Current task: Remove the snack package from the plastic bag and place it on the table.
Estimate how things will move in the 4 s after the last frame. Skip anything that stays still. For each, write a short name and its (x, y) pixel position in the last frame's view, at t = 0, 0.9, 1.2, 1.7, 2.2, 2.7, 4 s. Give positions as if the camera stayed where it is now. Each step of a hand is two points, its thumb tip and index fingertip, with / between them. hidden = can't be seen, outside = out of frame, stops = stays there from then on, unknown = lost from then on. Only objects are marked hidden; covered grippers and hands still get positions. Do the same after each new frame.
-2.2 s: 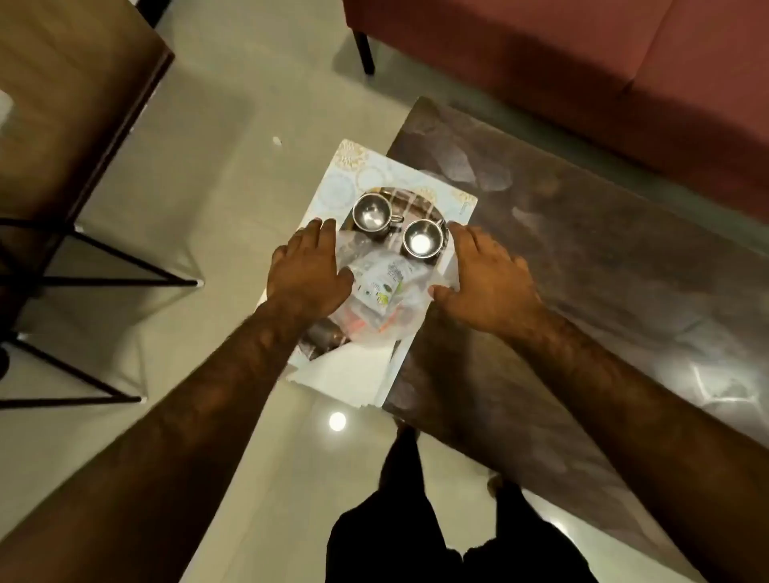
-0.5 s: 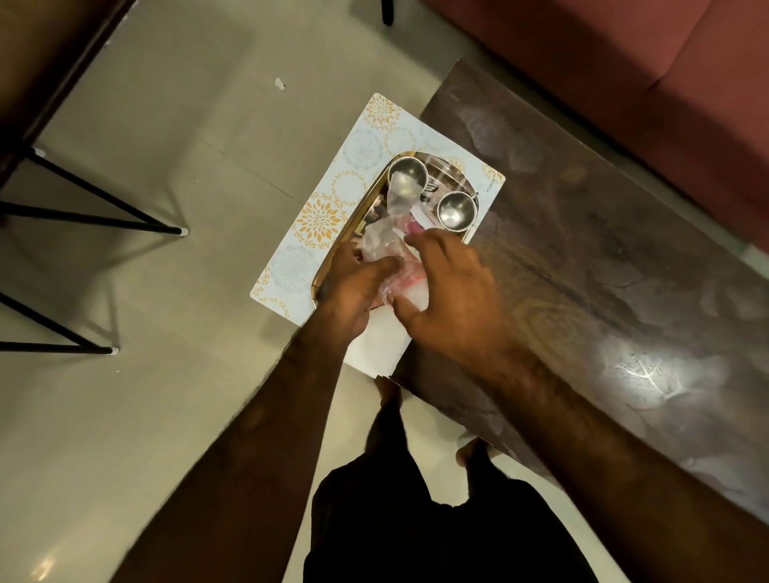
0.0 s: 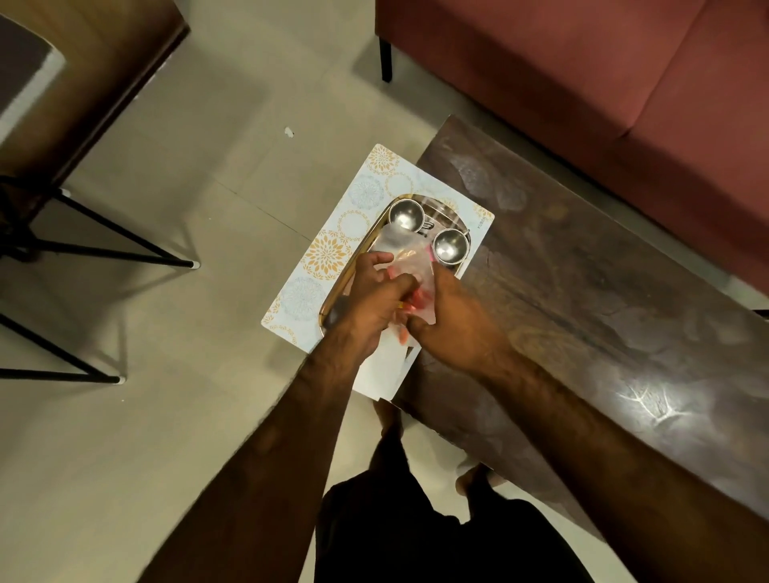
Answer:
clear plastic zip bag with red seal: (408, 274) (432, 317) (456, 319) (445, 305) (448, 279) (450, 296) (456, 289)
orange Kurkure snack packet: hidden (425, 319) (454, 305) (430, 295) (428, 284) (411, 290) (615, 267)
left hand: (416, 280)/(398, 262) (433, 261)/(424, 260) (400, 284)/(417, 261) (387, 285)/(419, 287) (420, 302)/(406, 238) (410, 327)/(415, 254) (399, 303)/(404, 226)
right hand: (406, 313)/(422, 266) (456, 270)/(454, 248) (495, 275)/(485, 266) (477, 295)/(476, 254) (462, 305)/(466, 246) (412, 298)/(425, 269) (627, 264)/(637, 241)

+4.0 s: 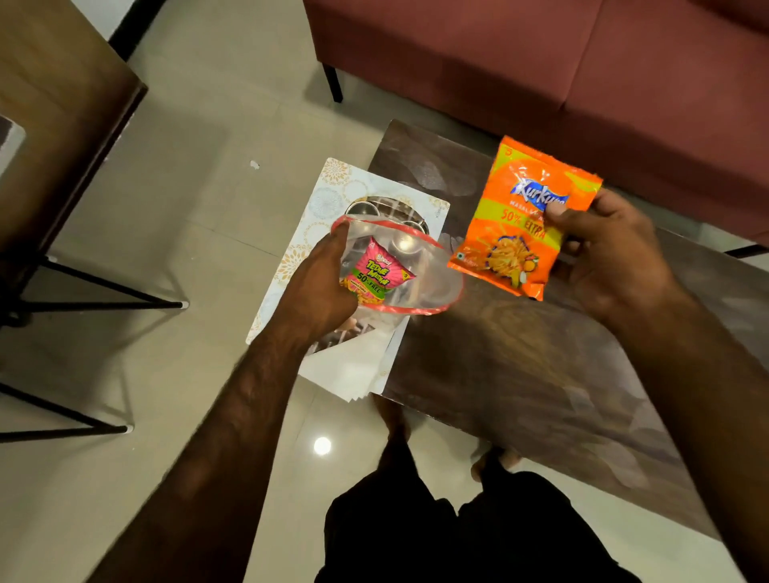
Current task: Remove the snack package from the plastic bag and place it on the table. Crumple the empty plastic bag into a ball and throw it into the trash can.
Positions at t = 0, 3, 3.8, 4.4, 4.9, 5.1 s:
clear plastic zip bag with red seal: (399, 267) (408, 278) (386, 278) (385, 281) (387, 273) (391, 273)
orange Kurkure snack packet: (526, 218) (452, 283) stops
pink Tedhe Medhe snack packet: (376, 273) (365, 265) (513, 302) (433, 345) (442, 345) (442, 345)
left hand: (353, 290)/(345, 220) (352, 291)/(358, 224) (334, 291)/(340, 224) (338, 294)/(342, 234) (353, 304)/(341, 242) (349, 301)/(352, 270)
right hand: (540, 214)/(546, 193) (364, 278)/(377, 253) (517, 321)/(524, 300) (444, 344)/(441, 317) (469, 361)/(468, 331) (446, 360)/(462, 313)

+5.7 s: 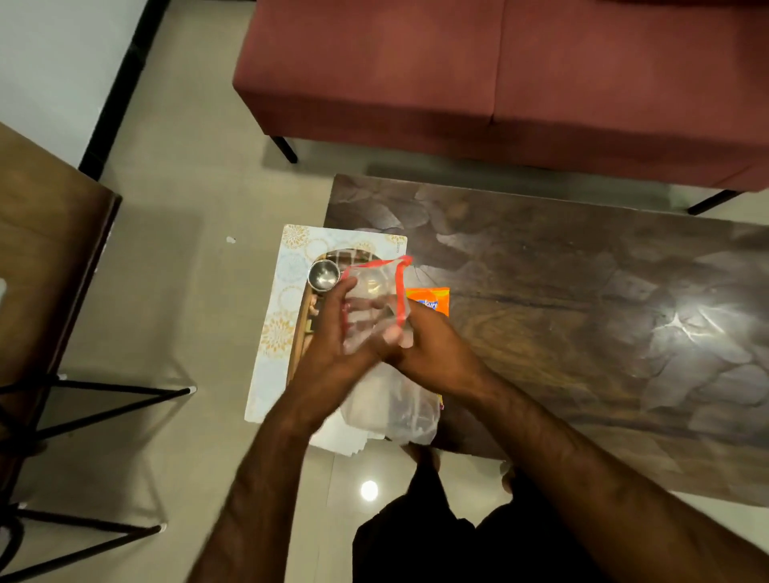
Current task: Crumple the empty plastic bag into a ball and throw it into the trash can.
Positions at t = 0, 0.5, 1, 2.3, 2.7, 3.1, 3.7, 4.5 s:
clear plastic zip bag with red seal: (384, 355) (448, 319) (557, 286) outside outside outside outside outside
left hand: (396, 329)/(359, 271) (392, 282)/(392, 256) (558, 275)/(552, 264) outside outside outside outside outside
right hand: (374, 337)/(370, 303) (483, 309)/(511, 225) (507, 309)/(534, 205) outside outside outside outside outside

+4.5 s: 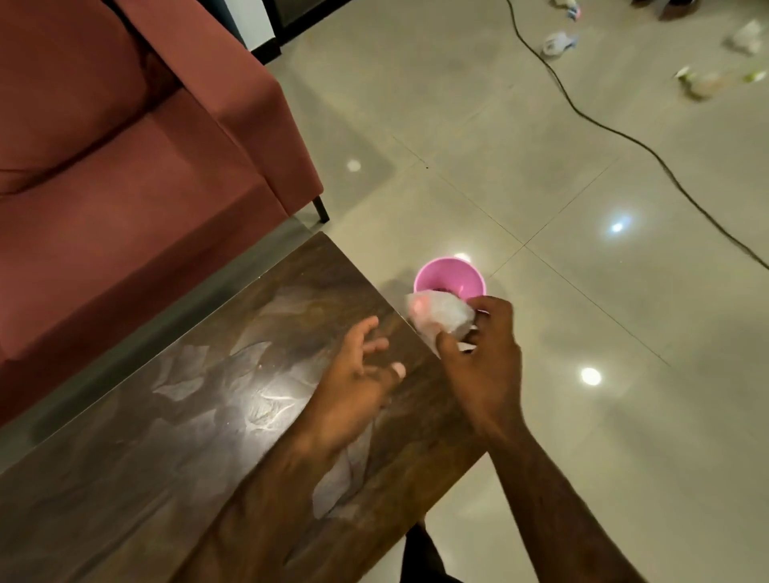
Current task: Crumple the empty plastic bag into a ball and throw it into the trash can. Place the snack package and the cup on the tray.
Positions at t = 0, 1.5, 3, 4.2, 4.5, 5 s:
clear plastic zip bag with red seal: (440, 315) (364, 340) hidden hidden hidden hidden
left hand: (402, 362)/(389, 317) (233, 547)/(238, 538) outside outside outside outside
right hand: (435, 329)/(468, 298) (284, 404)/(278, 363) outside outside outside outside

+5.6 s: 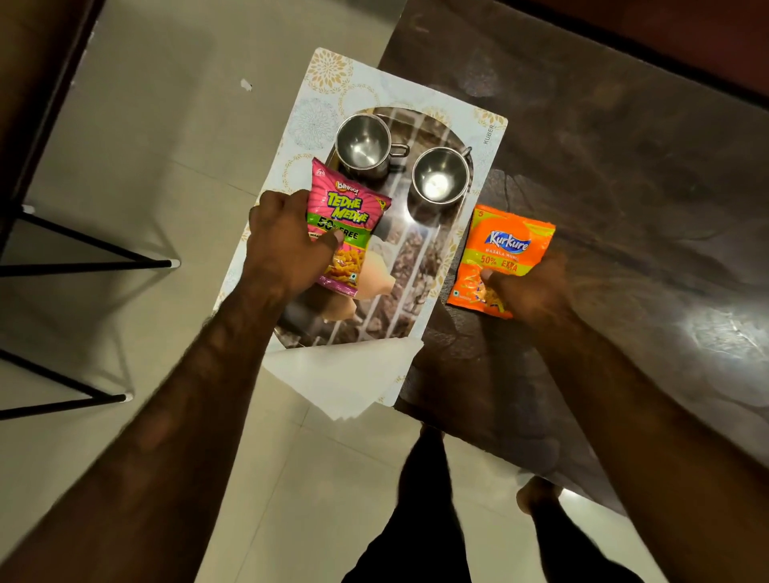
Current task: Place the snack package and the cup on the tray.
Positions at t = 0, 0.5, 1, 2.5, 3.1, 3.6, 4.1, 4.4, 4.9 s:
orange Kurkure snack packet: (501, 261) (483, 286) (415, 264) (417, 263) (414, 266) (424, 274) (467, 277) (463, 275) (480, 278)
pink Tedhe Medhe snack packet: (341, 228) (325, 231) (329, 230) (329, 230) (339, 231) (348, 239) (394, 241) (393, 238) (381, 227)
white floral placemat: (358, 225) (358, 225) (358, 225) (358, 225) (366, 233) (363, 233) (340, 203) (288, 159) outside
oval steel tray: (370, 243) (370, 243) (370, 243) (374, 246) (375, 251) (384, 258) (426, 261) (423, 261) (399, 228)
folded white paper napkins: (344, 374) (344, 374) (367, 366) (347, 322) (346, 324) (354, 327) (391, 325) stops
small steel cup: (363, 143) (363, 143) (363, 143) (365, 146) (366, 150) (378, 156) (432, 163) (430, 164) (426, 148)
small steel cup: (441, 177) (441, 177) (441, 177) (443, 180) (445, 181) (455, 190) (505, 198) (500, 200) (501, 184)
left hand: (338, 232)/(318, 210) (318, 235)/(283, 200) (380, 385)/(370, 340) (295, 236)/(314, 236) (276, 230)/(282, 221) (264, 242)/(264, 226) (239, 205)/(253, 180) (164, 151)/(189, 109) outside
right hand: (484, 271)/(514, 256) (480, 299)/(474, 269) (427, 284)/(434, 261) (408, 277)/(421, 260) (405, 283)/(419, 265) (416, 288)/(421, 274) (454, 296)/(455, 285) (454, 305)/(455, 292) (548, 225)/(578, 165)

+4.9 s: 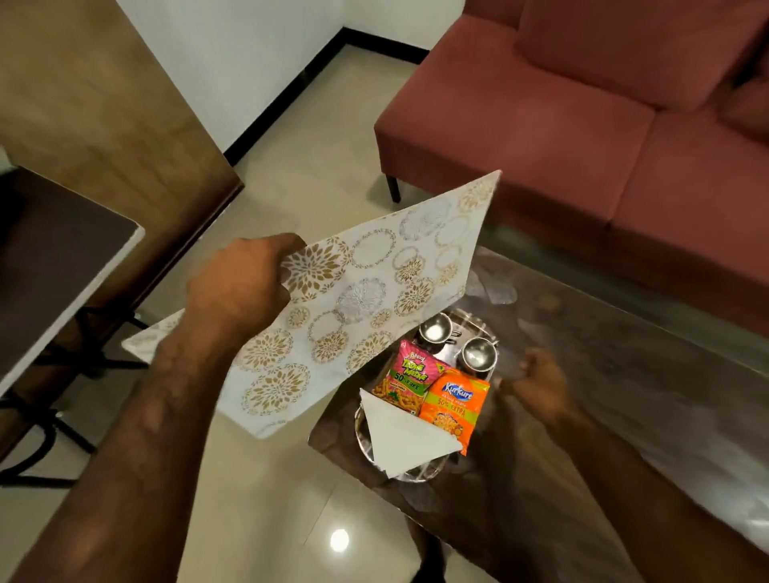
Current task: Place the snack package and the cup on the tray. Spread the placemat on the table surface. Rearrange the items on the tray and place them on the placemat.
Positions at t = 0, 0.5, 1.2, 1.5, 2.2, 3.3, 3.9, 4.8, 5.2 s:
white floral placemat: (354, 301) (423, 359) (578, 430) (655, 479) (701, 483) (695, 476) (702, 472) stops
left hand: (281, 271)/(306, 244) (344, 301)/(366, 300) (454, 397)/(442, 364) (548, 440)/(558, 432) (646, 443)/(653, 439) (684, 497)/(692, 445) (672, 483)/(675, 445) (392, 372)/(404, 369) (370, 379)/(378, 382)
right hand: (497, 384)/(513, 354) (601, 353)/(598, 339) outside outside outside outside outside (481, 431)/(478, 423) (461, 414)/(455, 409)

